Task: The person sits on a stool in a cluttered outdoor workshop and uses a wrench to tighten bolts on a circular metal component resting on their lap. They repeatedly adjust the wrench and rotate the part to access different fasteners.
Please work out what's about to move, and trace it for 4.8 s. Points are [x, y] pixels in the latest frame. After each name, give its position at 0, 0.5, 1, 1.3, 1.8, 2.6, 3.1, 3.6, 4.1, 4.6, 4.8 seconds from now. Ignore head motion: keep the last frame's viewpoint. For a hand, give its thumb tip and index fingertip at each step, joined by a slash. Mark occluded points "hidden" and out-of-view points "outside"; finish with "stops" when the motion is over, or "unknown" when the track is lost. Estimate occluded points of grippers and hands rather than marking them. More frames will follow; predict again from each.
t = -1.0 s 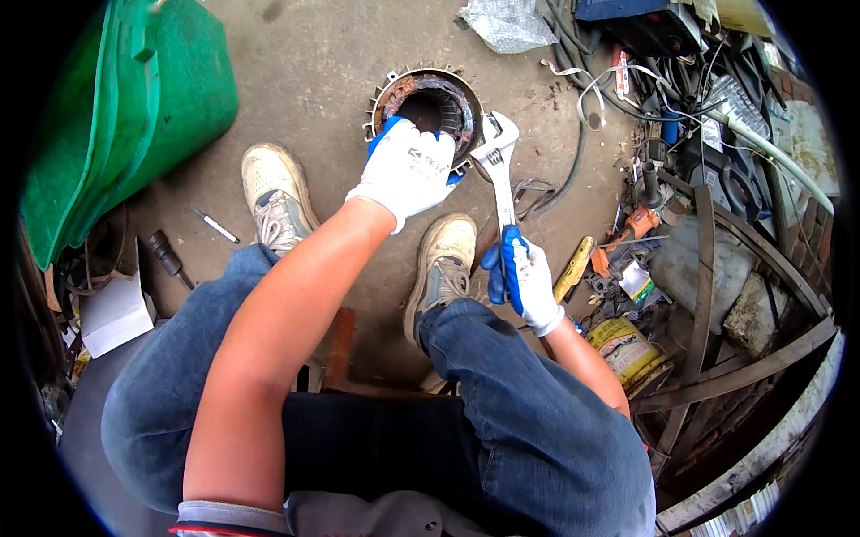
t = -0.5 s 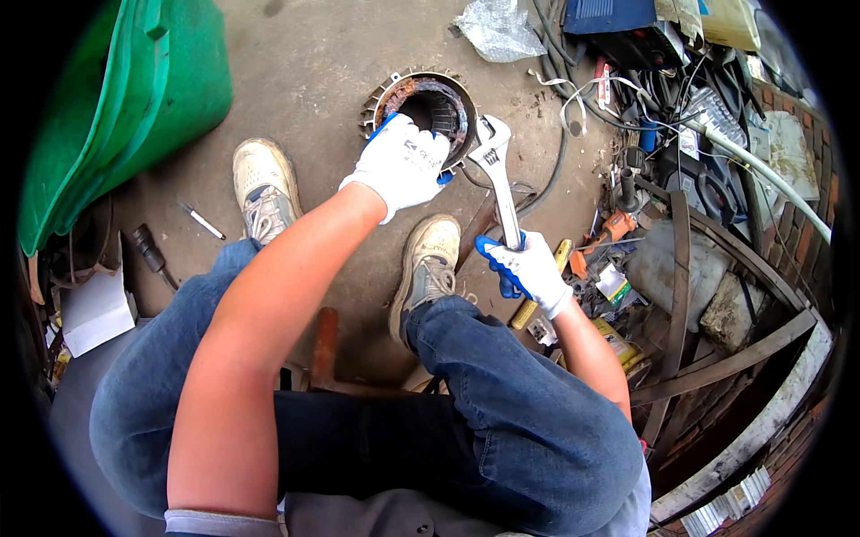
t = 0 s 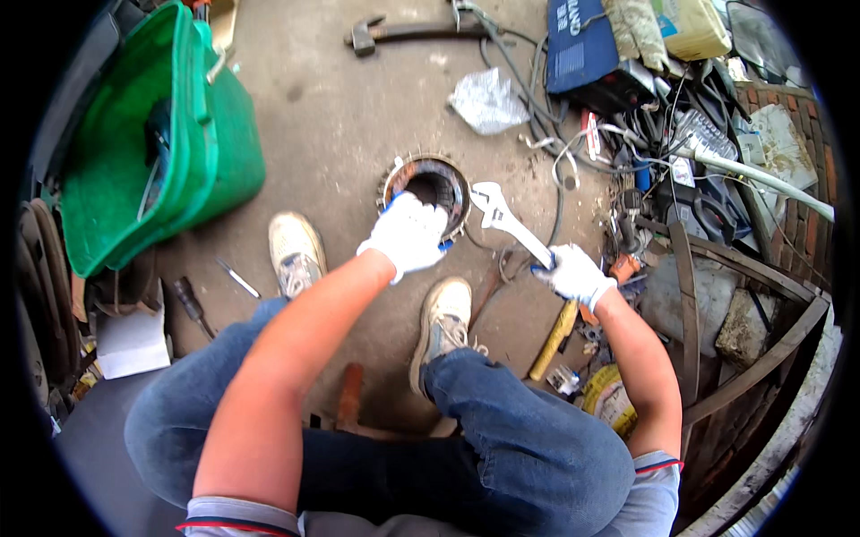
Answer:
adjustable wrench: [517, 231] [517, 235] [586, 277] [502, 271] [483, 253] [491, 236] [492, 237] [469, 258] [503, 225] [494, 238] [480, 246]
round metal motor housing: [425, 196] [413, 187] [412, 188] [409, 188] [407, 194] stops
left hand: [449, 249]/[434, 221] [434, 237]/[419, 207] [421, 244]/[412, 211] [436, 238]/[413, 207] [436, 242]/[415, 216] [446, 235]/[424, 215] stops
right hand: [536, 273]/[549, 271] [524, 283]/[532, 287] [565, 301]/[568, 311] [504, 288]/[500, 310] [484, 277]/[484, 296] [507, 272]/[513, 263] [505, 273]/[513, 268] [456, 294]/[463, 300] [531, 252]/[532, 243] [514, 270]/[517, 262] [488, 284]/[492, 280]

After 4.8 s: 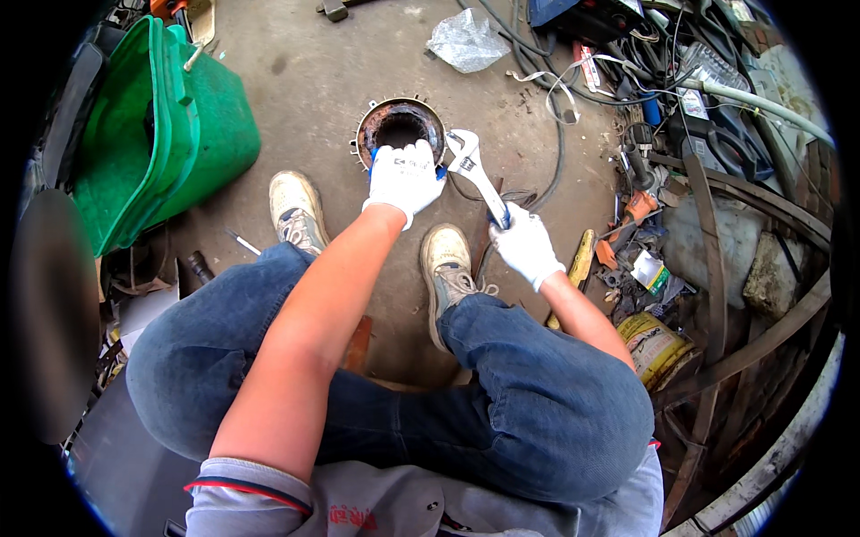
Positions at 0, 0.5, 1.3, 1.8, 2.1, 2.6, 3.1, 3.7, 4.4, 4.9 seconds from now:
adjustable wrench: [484, 185] [502, 171] [498, 180] [501, 173] [514, 136] [509, 165] [489, 188] [513, 130] [566, 230] [545, 236]
round metal motor housing: [399, 137] [404, 137] [403, 138] [405, 137] [405, 137] [405, 137] [404, 137] [405, 138] [400, 133] [419, 133]
left hand: [443, 172]/[421, 157] [447, 175]/[424, 161] [444, 175]/[422, 158] [446, 174]/[425, 159] [447, 175]/[424, 160] [446, 173]/[423, 155] [443, 174]/[423, 158] [446, 175]/[424, 157] [439, 172]/[414, 150] [401, 195]/[406, 135]
right hand: [494, 223]/[500, 220] [527, 205]/[529, 197] [517, 213]/[522, 207] [528, 211]/[530, 200] [552, 137]/[547, 137] [539, 188]/[541, 185] [500, 236]/[504, 232] [555, 121]/[552, 122] [545, 248]/[543, 246] [567, 226]/[573, 216]

